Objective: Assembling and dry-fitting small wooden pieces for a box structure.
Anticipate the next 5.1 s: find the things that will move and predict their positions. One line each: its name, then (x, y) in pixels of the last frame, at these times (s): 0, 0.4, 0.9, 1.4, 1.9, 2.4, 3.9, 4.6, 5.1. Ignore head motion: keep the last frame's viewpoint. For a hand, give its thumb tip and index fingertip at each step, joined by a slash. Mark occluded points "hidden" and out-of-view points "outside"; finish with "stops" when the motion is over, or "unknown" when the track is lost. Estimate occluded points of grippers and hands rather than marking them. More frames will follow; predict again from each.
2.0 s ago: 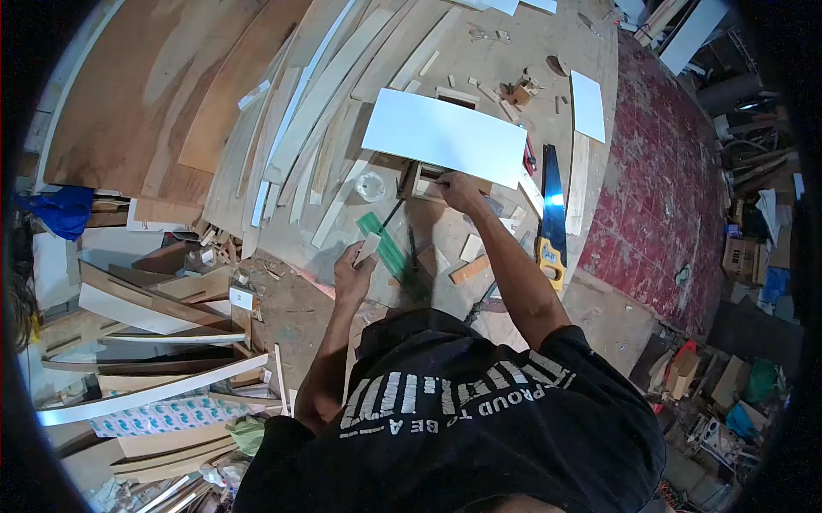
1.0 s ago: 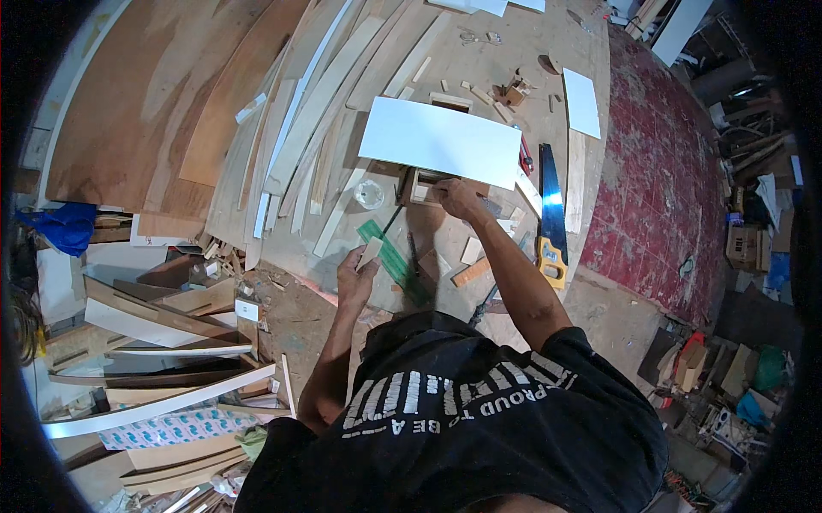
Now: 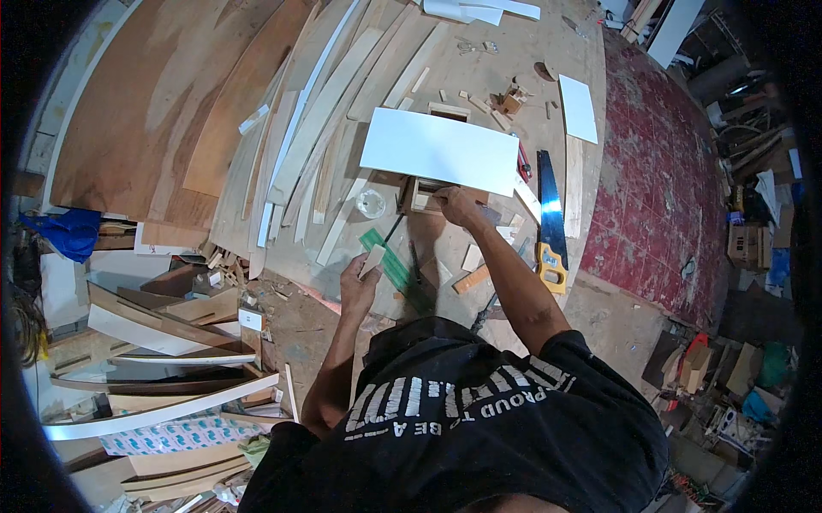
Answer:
flat pale wooden slat: (372, 260) (372, 260) (376, 260) (389, 253) (405, 267) (422, 280) (535, 302) (543, 305) (535, 304)
short narrow wooden strip: (429, 194) (429, 193) (430, 194) (455, 214) (468, 254) (525, 317) hidden hidden hidden
left hand: (379, 269)/(372, 256) (379, 267)/(371, 253) (384, 268)/(376, 254) (391, 260)/(388, 249) (400, 266)/(401, 260) (420, 283)/(417, 263) (528, 309)/(541, 289) (539, 315)/(549, 295) (529, 315)/(541, 295)
right hand: (439, 199)/(435, 198) (439, 199)/(434, 195) (446, 202)/(436, 195) (460, 226)/(459, 215) (464, 253)/(462, 246) (529, 314)/(538, 302) (541, 323)/(548, 287) (559, 309)/(560, 298) (552, 313)/(554, 303)

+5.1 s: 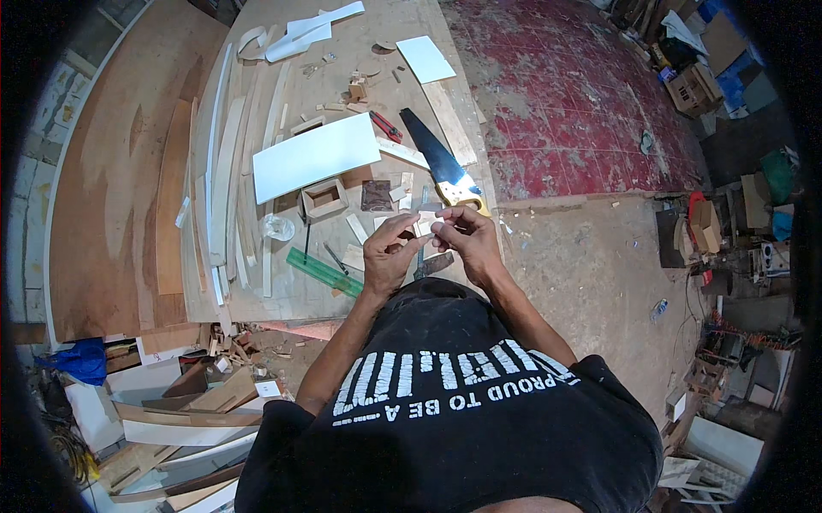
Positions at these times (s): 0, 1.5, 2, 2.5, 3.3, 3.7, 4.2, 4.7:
flat pale wooden slat: (419, 228) (350, 281) (305, 281) (300, 277) (310, 281) (309, 288) (309, 283) (310, 291)
small pale wooden block: (430, 222) (341, 263) (308, 275) (310, 267) (321, 270) (323, 276) (322, 274) (323, 280)
left hand: (422, 241)/(418, 217) (334, 273)/(338, 262) (309, 284)/(296, 266) (309, 284)/(288, 267) (320, 290)/(299, 273) (319, 295)/(299, 277) (319, 294)/(300, 278) (321, 300)/(302, 283)
right hand: (436, 226)/(437, 217) (340, 256)/(348, 260) (314, 270)/(313, 268) (314, 270)/(315, 255) (321, 277)/(322, 265) (323, 281)/(322, 274) (322, 278)/(318, 272) (324, 283)/(320, 279)

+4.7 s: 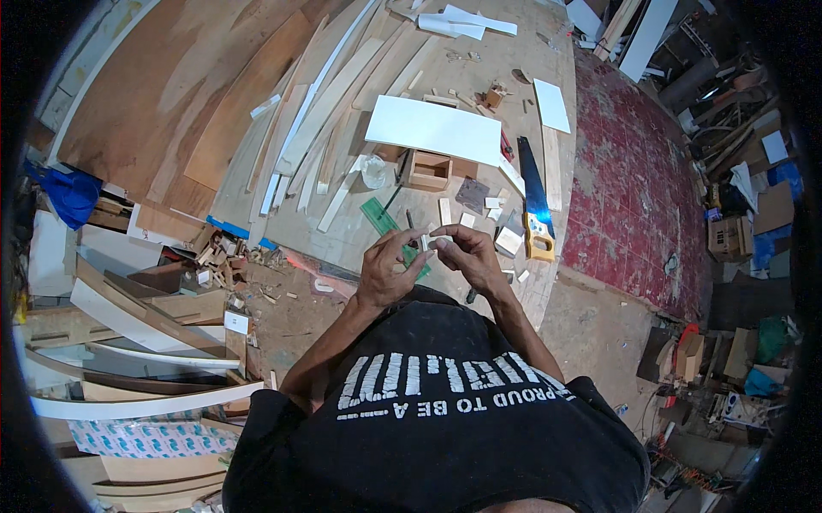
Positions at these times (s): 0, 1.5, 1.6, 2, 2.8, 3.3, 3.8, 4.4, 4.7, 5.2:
flat pale wooden slat: (424, 242) (417, 249) (417, 249) (429, 232) (395, 228) (388, 220) (384, 217) (359, 224) (347, 218) (345, 204)
small pale wooden block: (437, 240) (433, 245) (433, 245) (471, 219) (448, 224) (423, 224) (403, 213) (374, 208) (356, 203) (353, 198)
left hand: (427, 256)/(424, 231) (422, 262)/(420, 244) (421, 262)/(419, 243) (411, 246)/(406, 225) (374, 229)/(372, 208) (376, 219)/(374, 207) (383, 227)/(382, 212) (368, 215)/(371, 216) (357, 210)/(357, 212) (351, 207)/(349, 203)
right hand: (439, 242)/(432, 237) (433, 246)/(429, 238) (433, 244)/(429, 237) (471, 224)/(471, 220) (447, 225)/(441, 216) (421, 229)/(424, 216) (400, 221)/(401, 212) (378, 214)/(381, 210) (367, 204)/(368, 205) (385, 170)/(385, 165)

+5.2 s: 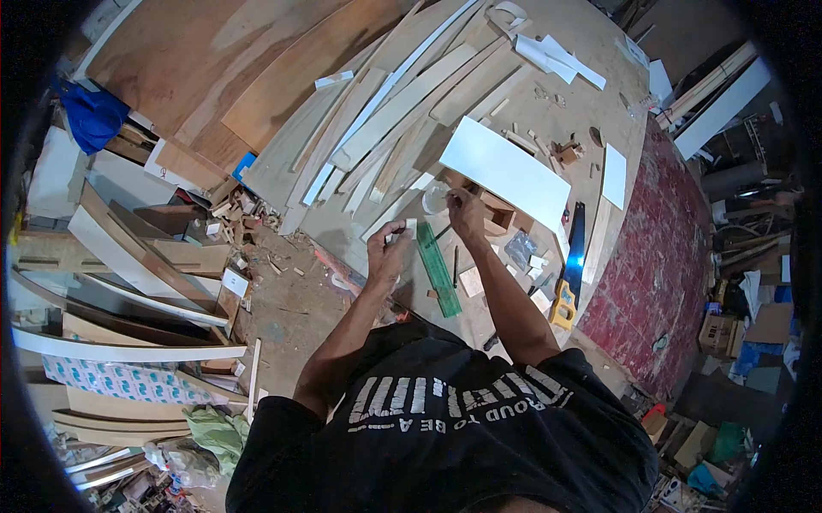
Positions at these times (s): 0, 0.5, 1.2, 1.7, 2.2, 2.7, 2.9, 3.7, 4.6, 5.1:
flat pale wooden slat: (401, 228) (426, 218) (452, 223) (447, 223) (445, 221) (412, 227) (407, 234) (462, 267) (544, 312) (579, 321)
small pale wooden block: (411, 224) (433, 215) (459, 222) (454, 220) (452, 219) (424, 218) (422, 226) (506, 253) (565, 313) (596, 326)
thin glue applicator stick: (439, 196) (473, 219) (493, 236) (488, 233) (486, 230) (455, 198) (449, 199) (455, 206) hidden hidden
left hand: (407, 234)/(405, 228) (430, 223)/(429, 213) (451, 229)/(450, 221) (446, 228)/(443, 221) (441, 226)/(439, 218) (420, 227)/(420, 221) (420, 232)/(417, 228) (472, 244)/(476, 219) (547, 305)/(551, 290) (580, 319)/(584, 303)
right hand: (446, 199)/(448, 193) (509, 228)/(502, 225) (521, 247)/(514, 244) (518, 245)/(512, 243) (514, 242)/(507, 239) (467, 196)/(467, 193) (457, 198)/(458, 193) (513, 256)/(510, 249) (563, 317)/(563, 302) (593, 333)/(596, 318)

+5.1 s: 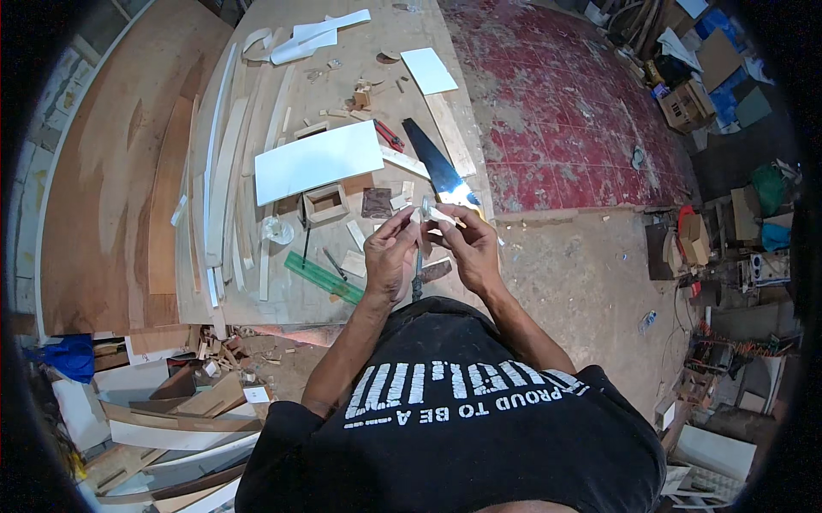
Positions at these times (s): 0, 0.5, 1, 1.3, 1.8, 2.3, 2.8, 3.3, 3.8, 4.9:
flat pale wooden slat: (417, 228) (387, 211) (387, 207) (394, 206) (401, 207) (400, 208) (399, 205) (397, 204) (385, 208) (392, 227)
small pale wooden block: (442, 217) (415, 215) (413, 216) (416, 217) (420, 221) (418, 223) (418, 221) (417, 220) (408, 229) (425, 233)
left hand: (411, 227)/(413, 208) (396, 228)/(391, 211) (394, 229)/(390, 214) (397, 232)/(392, 216) (400, 237)/(393, 225) (399, 235)/(393, 225) (399, 234)/(393, 222) (398, 234)/(392, 220) (384, 228)/(378, 214) (376, 220)/(388, 212)
right hand: (442, 226)/(437, 210) (415, 226)/(410, 206) (412, 227)/(406, 206) (414, 229)/(410, 207) (417, 235)/(414, 212) (417, 236)/(413, 213) unknown

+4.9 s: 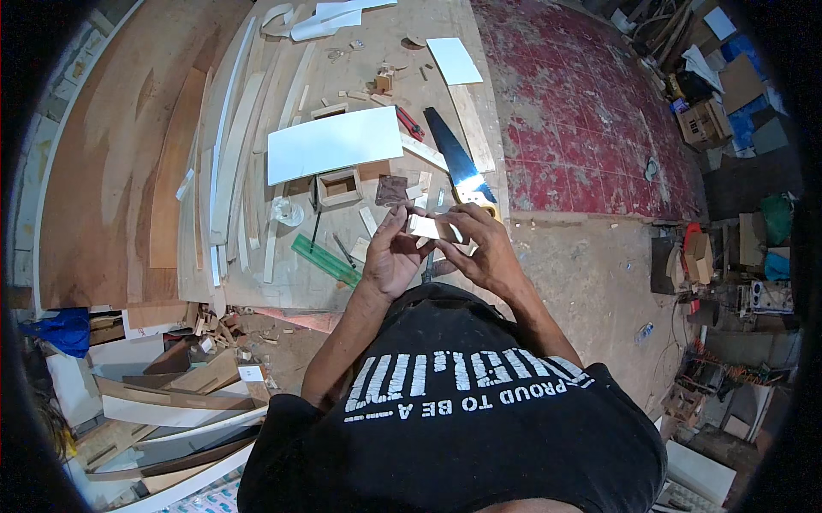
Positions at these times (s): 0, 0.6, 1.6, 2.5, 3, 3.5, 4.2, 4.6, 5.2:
flat pale wooden slat: (421, 227) (436, 224) (487, 264) hidden hidden (478, 268) stops
small pale wooden block: (446, 231) (450, 225) (497, 267) hidden hidden hidden hidden hidden hidden
short narrow wooden strip: hidden hidden (476, 267) (471, 256) (424, 235) (308, 246) (280, 254) (282, 232) (284, 221)
left hand: (396, 213)/(409, 205) (415, 239)/(415, 212) (386, 278)/(383, 268) (361, 293)/(356, 285) (366, 273)/(364, 270) (299, 255)/(297, 245) (273, 254)/(273, 249) (275, 234)/(279, 232) (276, 222)/(282, 217)
right hand: (444, 244)/(443, 216) (458, 238)/(459, 217) (496, 271)/(499, 261) (479, 254)/(470, 252) (433, 238)/(429, 231) (308, 242)/(311, 232) (295, 198)/(296, 194) (321, 180)/(318, 183) (326, 203)/(322, 201)

